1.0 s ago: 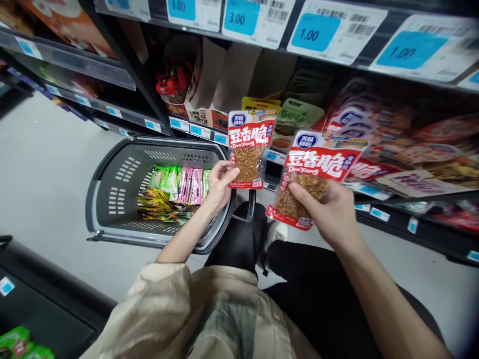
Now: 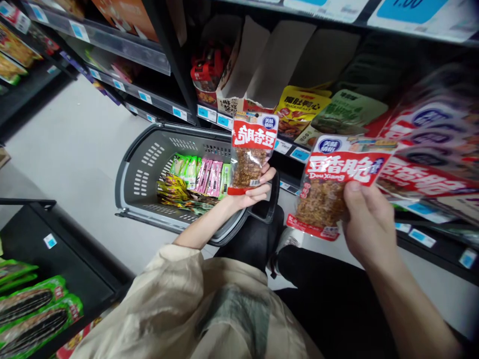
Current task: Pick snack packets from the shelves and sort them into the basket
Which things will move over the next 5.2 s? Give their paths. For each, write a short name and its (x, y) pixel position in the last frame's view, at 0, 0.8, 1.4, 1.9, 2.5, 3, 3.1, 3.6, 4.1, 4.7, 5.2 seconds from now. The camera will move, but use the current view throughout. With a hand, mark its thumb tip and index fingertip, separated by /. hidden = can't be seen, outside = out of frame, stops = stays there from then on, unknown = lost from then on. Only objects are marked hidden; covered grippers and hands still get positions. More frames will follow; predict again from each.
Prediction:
red and clear crispy bean snack packet: (251, 154) (250, 155) (285, 173) (298, 180) hidden hidden hidden hidden hidden hidden hidden
red and clear crispy bean snack packet: (333, 186) (455, 224) (427, 228) (316, 191) (259, 240) (254, 258) (272, 262) hidden outside outside (443, 106)
left hand: (264, 165)/(259, 173) (265, 164)/(258, 175) (281, 173)/(273, 175) (298, 211)/(288, 173) (325, 177)/(338, 138) (384, 177)/outside (373, 175)/(449, 156) (368, 176)/(407, 165) (382, 169)/(402, 155) (370, 189)/outside (384, 178)/(445, 134)
right hand: (345, 182)/(328, 180) (422, 201)/(368, 203) (375, 185)/(344, 208) (356, 185)/(342, 193) (287, 233)/(284, 219) (275, 252)/(268, 243) (293, 260)/(287, 246) unknown

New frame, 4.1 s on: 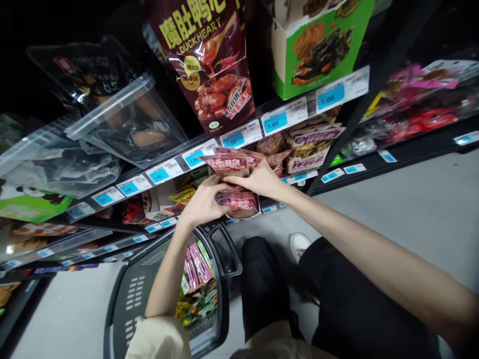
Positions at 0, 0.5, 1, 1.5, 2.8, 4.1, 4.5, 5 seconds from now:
green and white panda snack packet: hidden hidden hidden hidden hidden (184, 251) (215, 267) (215, 266)
left hand: (235, 203)/(236, 191) (244, 213)/(230, 191) (241, 205)/(219, 191) (240, 199)/(216, 185) unknown

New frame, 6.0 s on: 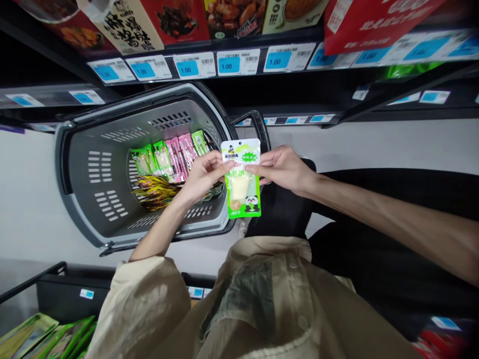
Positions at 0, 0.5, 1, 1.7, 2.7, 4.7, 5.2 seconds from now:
green and white panda snack packet: (242, 178) (240, 176) (173, 172) (173, 172) (220, 126) hidden hidden
gray plastic shopping basket: (148, 168) (148, 168) (148, 168) (148, 168) (148, 168) (148, 168) (151, 182)
left hand: (237, 164)/(227, 168) (231, 159)/(225, 163) (184, 143)/(183, 156) (180, 143)/(181, 155) (182, 137)/(211, 142) (229, 165)/(223, 147) (227, 217)/(218, 191)
right hand: (240, 173)/(243, 172) (240, 164)/(242, 170) (240, 167)/(243, 177) (240, 168)/(243, 177) (154, 129)/(196, 128) unknown

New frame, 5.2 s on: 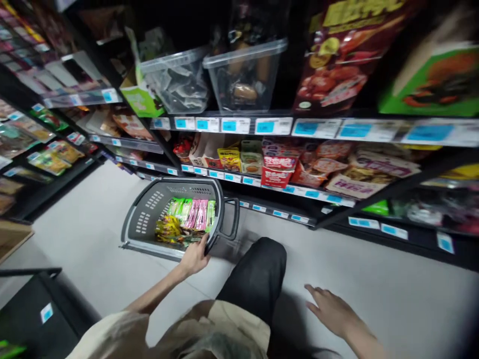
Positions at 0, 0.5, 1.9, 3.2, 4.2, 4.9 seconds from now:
gray plastic shopping basket: (174, 215) (169, 216) (180, 214) (195, 243) (184, 249) (176, 247)
left hand: (204, 254)/(207, 235) (202, 252)/(201, 239) (214, 275)/(214, 260) (166, 251)/(160, 249) (155, 275)/(152, 281) (153, 258)/(150, 263)
right hand: (308, 296)/(301, 287) (327, 307)/(317, 292) unknown

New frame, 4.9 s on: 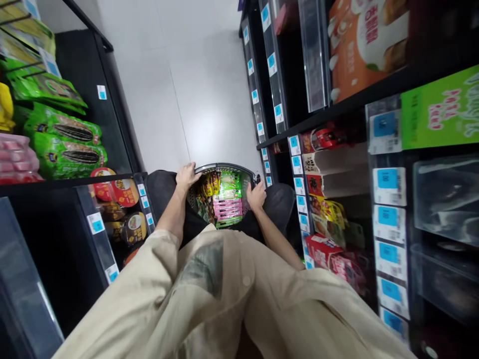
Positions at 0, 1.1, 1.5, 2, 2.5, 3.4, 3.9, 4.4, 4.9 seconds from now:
green and white panda snack packet: hidden hidden (237, 185) (237, 193) (243, 188) (215, 196) (205, 206) (202, 213) (141, 228)
gray plastic shopping basket: (222, 195) (227, 189) (232, 201) stops
left hand: (200, 172)/(194, 168) (205, 165)/(205, 162) (204, 161)/(204, 151) (238, 203)/(235, 193) (240, 189)/(235, 177) (207, 207)/(203, 178) (189, 221)/(192, 187) (185, 231)/(184, 193) (140, 190)/(148, 215)
right hand: (249, 183)/(259, 180) (236, 172)/(238, 170) (238, 175)/(237, 179) (252, 211)/(258, 201) (273, 203)/(268, 201) stops

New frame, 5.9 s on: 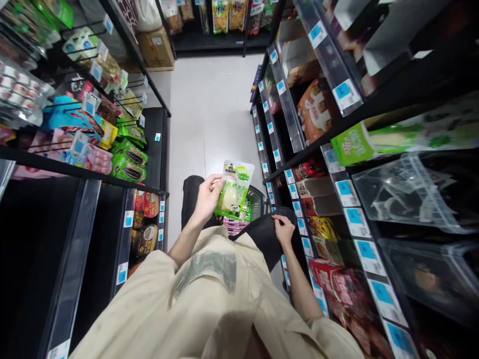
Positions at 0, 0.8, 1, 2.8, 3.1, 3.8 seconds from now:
green and white panda snack packet: (234, 189) (234, 235) (240, 232) (367, 131) (375, 128) (424, 128)
left hand: (229, 178)/(229, 179) (250, 224)/(249, 221) (247, 234)/(250, 225) (404, 138)/(436, 116) (412, 133)/(453, 104) (201, 186)/(192, 178)

